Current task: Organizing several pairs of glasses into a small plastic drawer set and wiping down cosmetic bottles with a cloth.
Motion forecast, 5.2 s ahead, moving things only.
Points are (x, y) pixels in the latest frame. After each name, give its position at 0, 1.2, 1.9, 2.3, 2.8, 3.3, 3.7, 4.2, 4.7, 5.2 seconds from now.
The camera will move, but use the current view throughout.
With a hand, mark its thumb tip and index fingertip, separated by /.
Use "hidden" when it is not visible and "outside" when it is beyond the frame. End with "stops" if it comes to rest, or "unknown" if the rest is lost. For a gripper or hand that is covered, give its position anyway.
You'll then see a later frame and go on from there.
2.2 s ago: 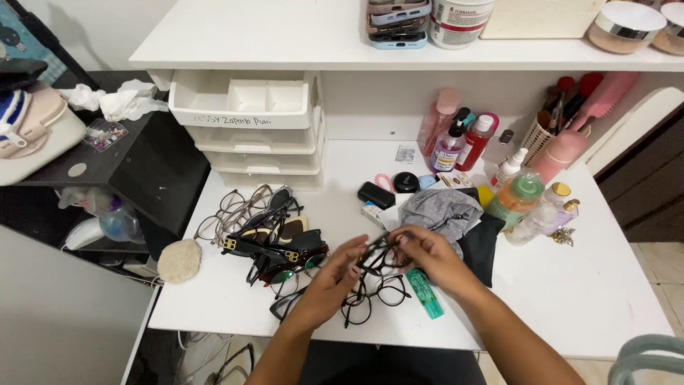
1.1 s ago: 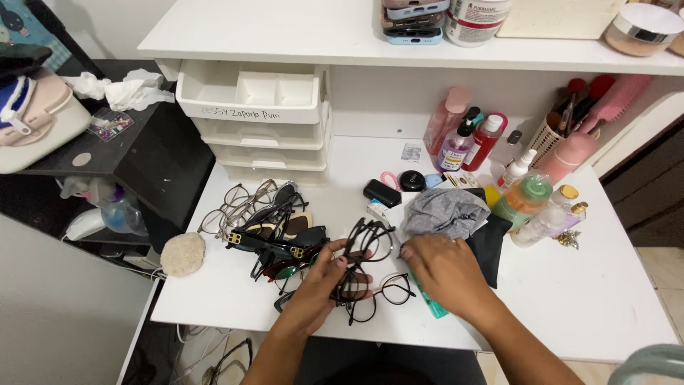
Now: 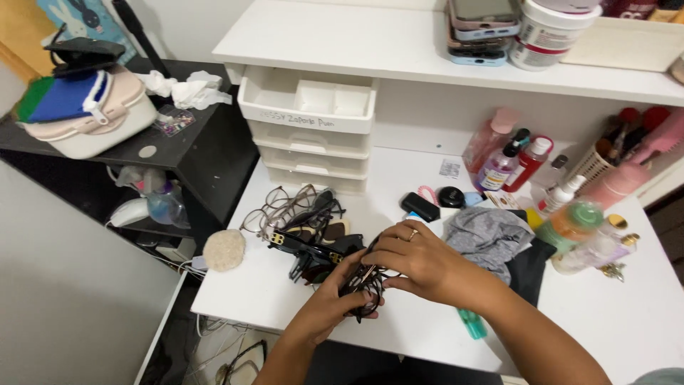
bunch of dark-framed eyeglasses: (363, 280) (267, 229) (238, 212) (251, 168) (278, 165) (276, 165) (276, 172) (267, 178) (260, 176) (250, 175)
translucent plastic drawer: (314, 169) (314, 169) (314, 169) (314, 169) (314, 169) (314, 169) (308, 189) (302, 195) stops
left hand: (371, 293)/(369, 253) (277, 254)/(256, 227) (250, 238)/(223, 209) (250, 189)/(235, 155) (272, 175)/(261, 166) (272, 180)/(260, 162) (275, 185)/(269, 169) (238, 180)/(239, 169) (237, 180)/(242, 172) (231, 183)/(240, 172)
right hand: (385, 291)/(365, 263) (311, 190)/(308, 174) (304, 217)/(292, 211) (300, 216)/(288, 216) (299, 215)/(285, 208) (288, 220)/(283, 207) (305, 213)/(308, 207) (300, 190)/(287, 181) (294, 184)/(282, 175) (273, 186)/(254, 172)

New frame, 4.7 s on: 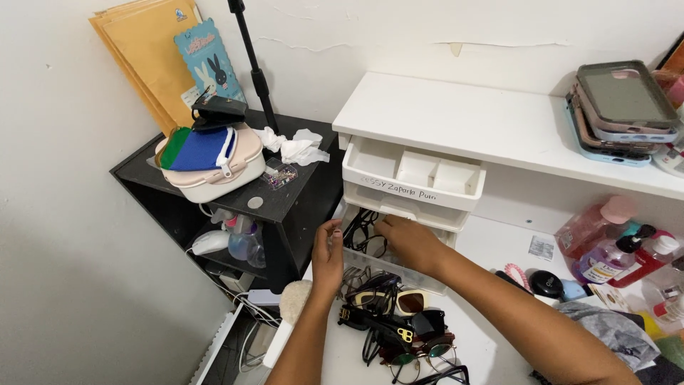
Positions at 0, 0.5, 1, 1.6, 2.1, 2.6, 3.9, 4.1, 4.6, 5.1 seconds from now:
translucent plastic drawer: (393, 255) (393, 256) (393, 252) (395, 253) (396, 250) (398, 246) (399, 241) (403, 249) stops
thin dark-rimmed eyeglasses: hidden hidden hidden (377, 284) (377, 284) (374, 286) (380, 262) (390, 236) stops
left hand: (338, 231)/(340, 223) (333, 234)/(338, 222) (341, 251)/(336, 220) (353, 256)/(338, 221) (359, 257)/(339, 221) (361, 253)/(339, 220) (358, 255)/(339, 218) (354, 242)/(350, 227) (370, 239)/(354, 237) (361, 238)/(353, 240)
right hand: (391, 243)/(379, 232) (373, 243)/(357, 227) (375, 238)/(366, 226) (372, 239)/(370, 231) (390, 241)/(379, 229) (406, 302)/(388, 289) (391, 260)/(380, 245) (409, 238)/(403, 230) (418, 243)/(411, 239) (407, 244)/(407, 241)

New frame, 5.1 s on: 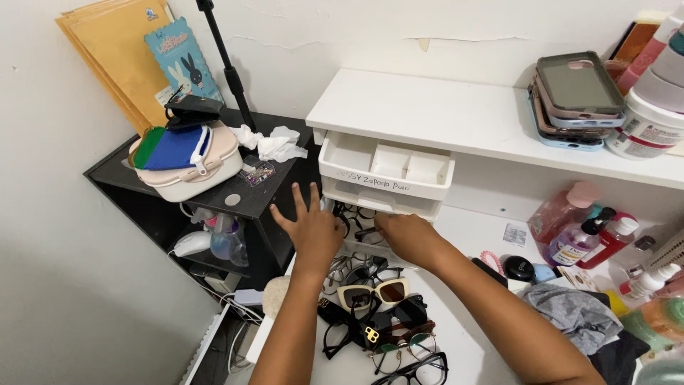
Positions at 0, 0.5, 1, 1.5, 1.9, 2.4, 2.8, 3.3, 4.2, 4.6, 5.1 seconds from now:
thin wire-rimmed round glasses: hidden hidden hidden hidden hidden hidden hidden hidden (348, 265) (332, 265) (320, 273)
left hand: (338, 228)/(331, 230) (339, 228)/(333, 230) (337, 227)/(333, 229) (333, 228)/(329, 232) (334, 228)/(329, 229) (335, 228)/(330, 229) (339, 233)/(331, 229) (351, 258)/(329, 227) (353, 233)/(314, 211) (347, 292)/(324, 243) outside/(373, 323)
right hand: (383, 231)/(383, 229) (374, 226)/(358, 224) (376, 229)/(362, 223) (378, 230)/(364, 225) (392, 232)/(371, 224) (389, 231)/(371, 227) (368, 237)/(350, 233) (381, 236)/(374, 228) (380, 271)/(376, 254) (345, 270)/(333, 247) (327, 275)/(321, 258)

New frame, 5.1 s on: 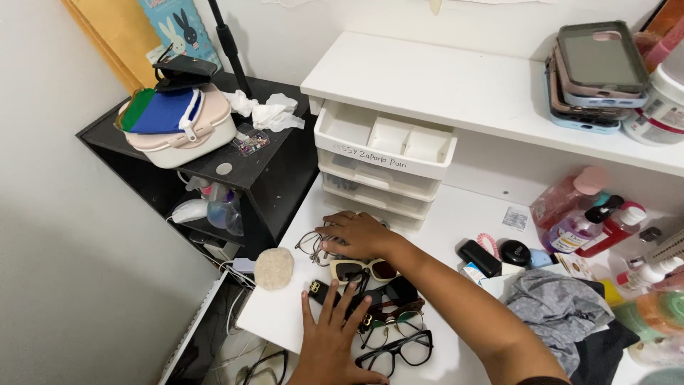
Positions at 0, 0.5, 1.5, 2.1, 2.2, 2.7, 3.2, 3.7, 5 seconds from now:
translucent plastic drawer: (374, 215) (374, 215) (374, 215) (371, 216) (372, 215) (362, 221) (355, 238) stops
thin wire-rimmed round glasses: (316, 246) (347, 257) (443, 240) (446, 227) (435, 223) (412, 212) (391, 223) (327, 224) (324, 222)
cream-framed sunglasses: (364, 271) (399, 288) (472, 279) (464, 281) stops
black sunglasses with gold logo: (340, 303) (374, 313) (448, 300) (435, 310) stops
black cat-eye eyeglasses: (395, 354) (430, 367) (485, 367) (477, 372) stops
dark brown sunglasses: (393, 297) (430, 314) (502, 326) (487, 326) stops
round metal glasses with greenish lenses: (392, 327) (428, 340) (491, 345) (485, 351) stops
pinkish-brown thin-framed glasses: (331, 246) (366, 256) (464, 242) (460, 248) stops
grey cloth: (558, 307) (558, 307) (624, 328) (592, 327) stops
left hand: (388, 382)/(367, 297) outside/(409, 324) (480, 381)/(480, 305) (349, 210)/(366, 215) (349, 211)/(368, 215) (342, 220)/(363, 225) (328, 257)/(344, 257) (288, 237)/(282, 228) (307, 240)/(293, 226)
right hand: (323, 249)/(318, 231) (363, 272)/(351, 242) (462, 252)/(460, 235) (453, 230)/(446, 215) (435, 230)/(429, 214) (412, 221)/(410, 205) (390, 231)/(385, 212) (331, 232)/(328, 219) (344, 233)/(336, 217)

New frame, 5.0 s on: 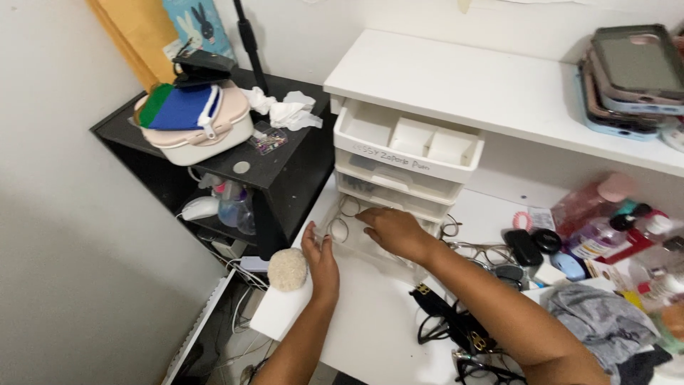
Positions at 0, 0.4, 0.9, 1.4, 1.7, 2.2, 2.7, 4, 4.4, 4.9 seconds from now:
cream-framed sunglasses: (487, 285) (487, 285) (494, 291) (497, 288) (507, 280) (521, 277) (488, 255) (360, 219) stops
left hand: (327, 237)/(312, 222) (414, 265)/(410, 244) (457, 281)/(471, 266) (469, 288)/(491, 263) (479, 287)/(494, 255) (486, 289)/(488, 252) (459, 280)/(448, 238) (343, 230)/(346, 223) (348, 225)/(346, 222) (415, 253)/(417, 240)
right hand: (365, 231)/(357, 215) (485, 254)/(480, 243) (509, 316)/(521, 289) (523, 305)/(523, 290) (537, 285)/(529, 280) (564, 283)/(555, 261) (535, 240)/(527, 218) (371, 226)/(362, 215) (378, 231)/(364, 222) (456, 334)/(457, 303)

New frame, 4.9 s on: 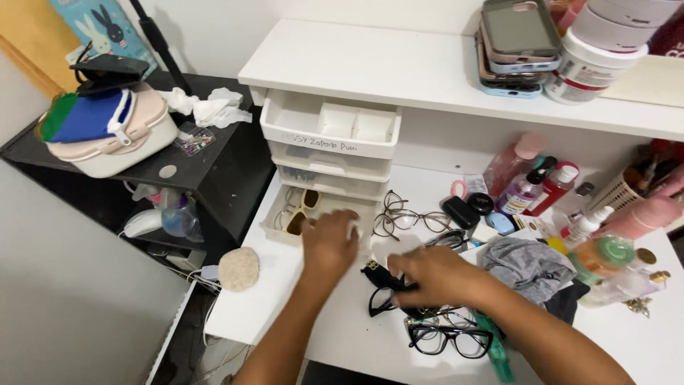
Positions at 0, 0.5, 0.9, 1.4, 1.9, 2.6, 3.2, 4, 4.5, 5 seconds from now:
black sunglasses with gold logo: (387, 280) (402, 277) (399, 240) (341, 220) (306, 215) (307, 204) (308, 209) stops
black-framed eyeglasses: (386, 299) (386, 299) (386, 299) (386, 299) (386, 299) (386, 299) (386, 299) (386, 299) (406, 277) (390, 269)
left hand: (354, 231)/(355, 218) (392, 276)/(391, 268) (409, 271)/(402, 229) (330, 224)/(305, 195) (282, 217)/(278, 210) (300, 219)/(290, 223) (297, 222)/(292, 213) (363, 256)/(356, 250) (397, 307)/(397, 294) (378, 288)/(378, 285)
right hand: (396, 299)/(396, 270) (422, 291)/(414, 261) (398, 252)/(399, 225) (367, 235)/(361, 220) (323, 213)/(316, 206) (329, 208)/(305, 184) (322, 212)/(307, 182) (371, 233)/(362, 223) (450, 275)/(443, 267) (457, 285)/(451, 273)

